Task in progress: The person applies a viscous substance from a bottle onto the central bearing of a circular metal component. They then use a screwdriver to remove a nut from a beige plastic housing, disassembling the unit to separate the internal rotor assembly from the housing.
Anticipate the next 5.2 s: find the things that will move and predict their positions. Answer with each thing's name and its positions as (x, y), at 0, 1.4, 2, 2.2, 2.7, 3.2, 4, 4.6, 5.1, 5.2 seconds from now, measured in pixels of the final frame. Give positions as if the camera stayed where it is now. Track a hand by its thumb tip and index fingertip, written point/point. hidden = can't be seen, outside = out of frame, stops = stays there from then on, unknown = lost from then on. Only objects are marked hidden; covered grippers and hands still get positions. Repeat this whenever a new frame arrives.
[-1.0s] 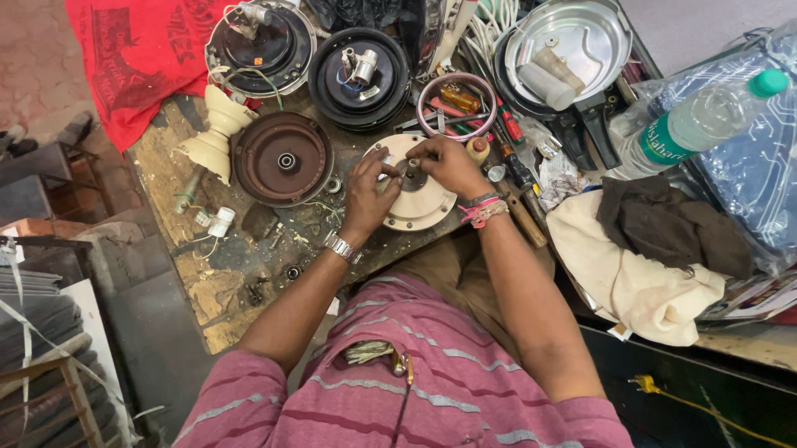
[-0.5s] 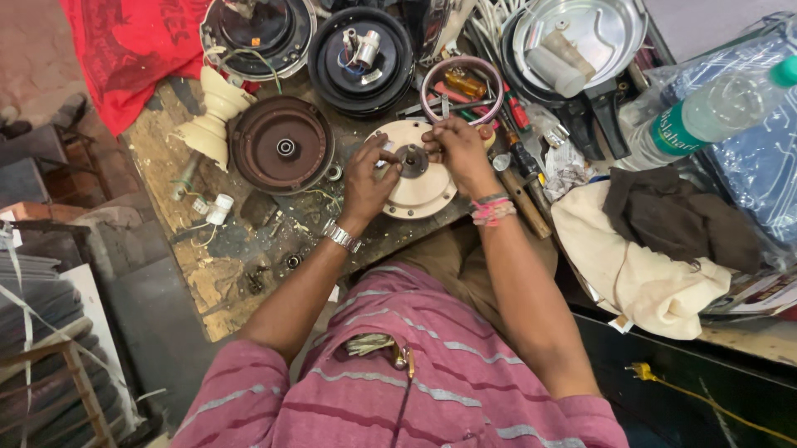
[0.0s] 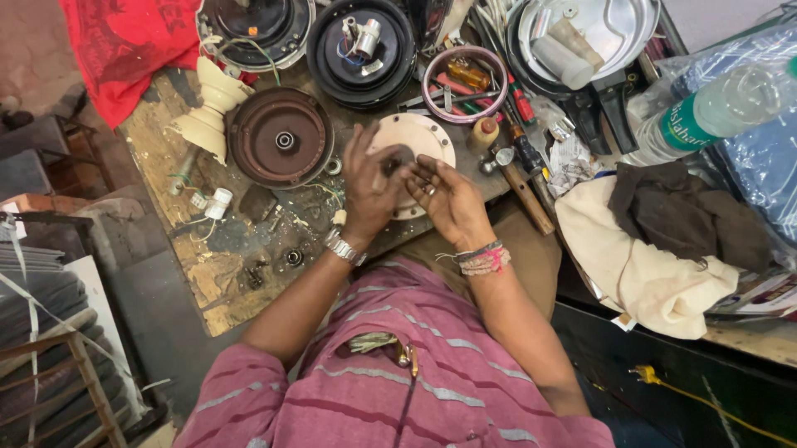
small round metal bearing cap: (396, 161) (357, 161) (283, 202) (272, 229) (274, 237) stops
round beige motor housing: (408, 165) (408, 165) (408, 165) (408, 165) (408, 165) (408, 165) (408, 165) (408, 165) (423, 154) (420, 149)
left hand: (409, 170)/(399, 147) (329, 156)/(358, 142) (269, 184)/(288, 190) (275, 215)/(279, 224) (276, 223)/(261, 245) (360, 225)/(377, 231) (235, 232)/(235, 236) (357, 224)/(333, 171) (410, 203)/(386, 143) (409, 196)/(380, 135)
right hand: (443, 162)/(420, 160) (457, 189)/(455, 153) (464, 167)/(455, 154) (448, 174)/(443, 158) (404, 240)/(390, 234) (370, 270)/(365, 259) (384, 270)/(364, 257) (428, 219)/(458, 159) (430, 213)/(474, 145) (479, 194)/(535, 148)

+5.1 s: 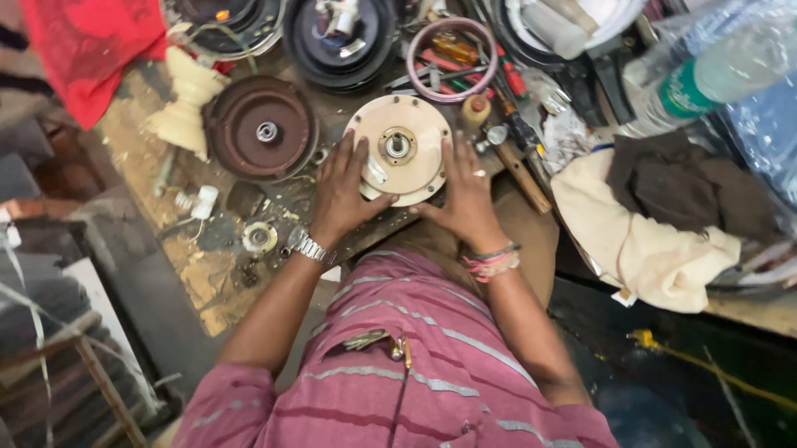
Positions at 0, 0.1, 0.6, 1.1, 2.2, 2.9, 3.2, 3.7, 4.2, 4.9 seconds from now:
dark brown rag: (691, 189) (691, 189) (662, 154) (397, 155) (365, 126) (393, 170) (400, 146) (368, 124) (366, 125) (401, 139)
left hand: (393, 198)/(361, 138) (391, 191)/(354, 131) (391, 192)/(338, 125) (388, 200)/(341, 128) (386, 191)/(361, 143) (392, 203)/(330, 129) (393, 205)/(333, 129) (385, 192)/(355, 136) (389, 192)/(334, 127) (391, 201)/(330, 120)
right hand: (413, 207)/(451, 134) (462, 184)/(515, 131) (677, 171)/(687, 151) (400, 169)/(402, 152) (340, 138)/(344, 129) (418, 188)/(406, 162) (410, 155)/(402, 134) (347, 154)/(345, 118) (346, 164)/(345, 134) (407, 161)/(407, 104)

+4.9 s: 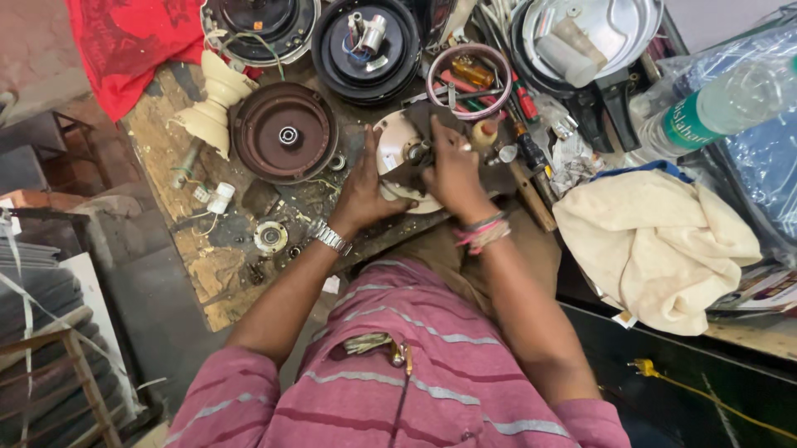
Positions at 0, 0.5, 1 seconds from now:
dark brown rag: (430, 147) (449, 182) (682, 209)
right hand: (431, 169)/(438, 114) (474, 213)/(456, 177) (696, 223)/(701, 204)

